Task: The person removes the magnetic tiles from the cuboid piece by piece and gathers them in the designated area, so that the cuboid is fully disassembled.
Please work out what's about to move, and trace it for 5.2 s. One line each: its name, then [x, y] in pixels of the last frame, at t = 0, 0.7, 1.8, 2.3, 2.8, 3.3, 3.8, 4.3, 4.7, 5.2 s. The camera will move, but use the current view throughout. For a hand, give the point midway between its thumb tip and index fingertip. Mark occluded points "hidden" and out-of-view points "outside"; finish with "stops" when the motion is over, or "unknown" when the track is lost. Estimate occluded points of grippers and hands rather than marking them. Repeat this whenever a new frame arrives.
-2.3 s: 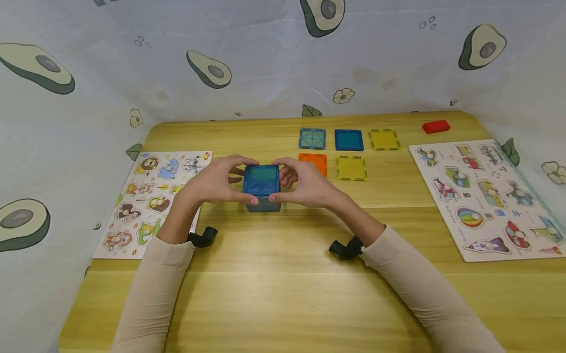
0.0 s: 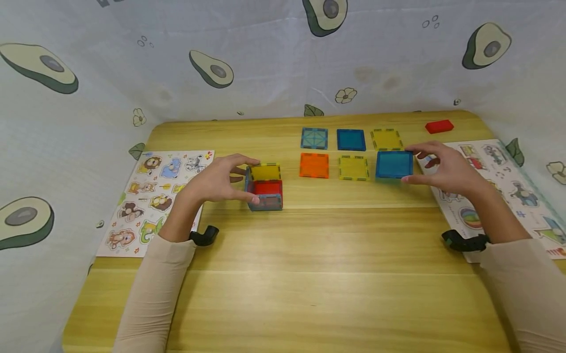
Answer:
light blue translucent magnetic tile: [267, 202] [267, 202] [267, 202] [267, 202] [267, 202] [268, 198] [269, 197] [280, 195] [298, 194] [315, 194]
left hand: [268, 181] [268, 181] [270, 179] [271, 175] [271, 170] [271, 171] [271, 171] [269, 172] [267, 177] [266, 181]
right hand: [416, 164] [415, 169] [348, 166] [309, 183] [298, 189] [286, 193] [285, 195] [299, 192] [316, 188] [333, 186]

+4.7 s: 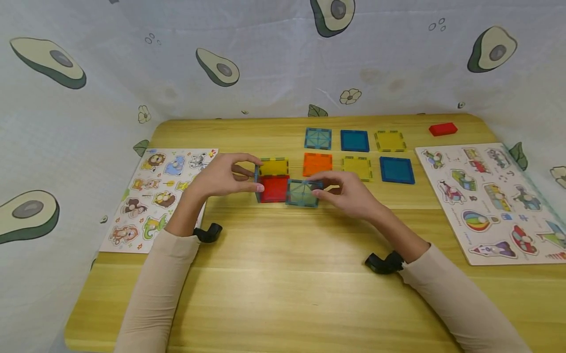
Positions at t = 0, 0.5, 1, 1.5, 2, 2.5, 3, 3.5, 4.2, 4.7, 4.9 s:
light blue translucent magnetic tile: [302, 193] [319, 194] [319, 194] [318, 197] stops
yellow translucent magnetic tile: [274, 168] [274, 168] [274, 168] [274, 168] [274, 168] [274, 168] [274, 168] [274, 168] [278, 166] [295, 164] [309, 166]
right hand: [320, 188] [336, 186] [334, 198] [333, 199] [334, 188] [315, 170] [299, 165] [288, 165] [298, 160] [316, 158] [330, 160]

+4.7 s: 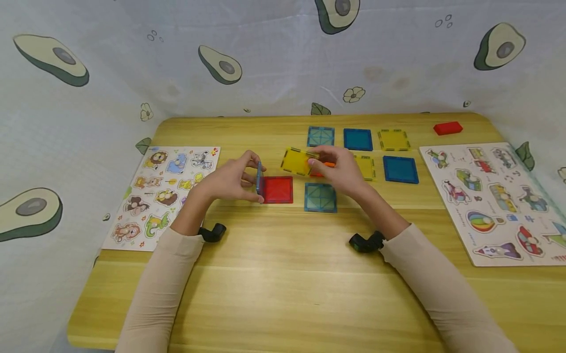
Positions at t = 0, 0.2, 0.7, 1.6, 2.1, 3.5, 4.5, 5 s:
yellow translucent magnetic tile: [298, 163] [312, 165] [347, 175] [370, 197] [369, 199] [369, 204] stops
right hand: [319, 157] [333, 159] [369, 166] [384, 191] [380, 201] [334, 178] [300, 186] [291, 189]

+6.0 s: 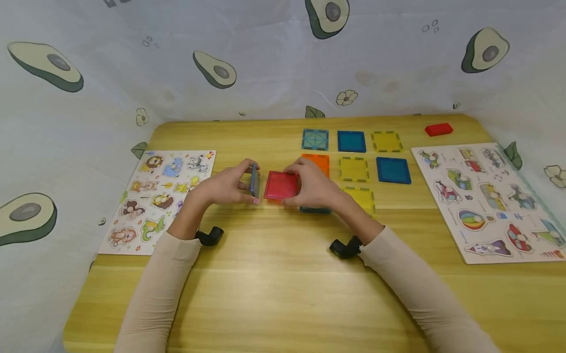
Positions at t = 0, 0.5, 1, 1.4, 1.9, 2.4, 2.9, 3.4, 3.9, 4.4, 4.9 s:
red square magnetic tile: [282, 186] [315, 186] [349, 186] [373, 190] [394, 195] [398, 200] stops
light blue translucent magnetic tile: [254, 182] [254, 183] [256, 183] [256, 183] [255, 183] [256, 183] [259, 184] [285, 198] [316, 235] [320, 240] [320, 241]
left hand: [269, 186] [269, 186] [270, 186] [271, 186] [270, 187] [270, 186] [273, 189] [302, 201] [330, 238] [336, 244] [336, 244]
right hand: [293, 188] [327, 188] [364, 188] [388, 193] [410, 198] [413, 203] [412, 209] unknown

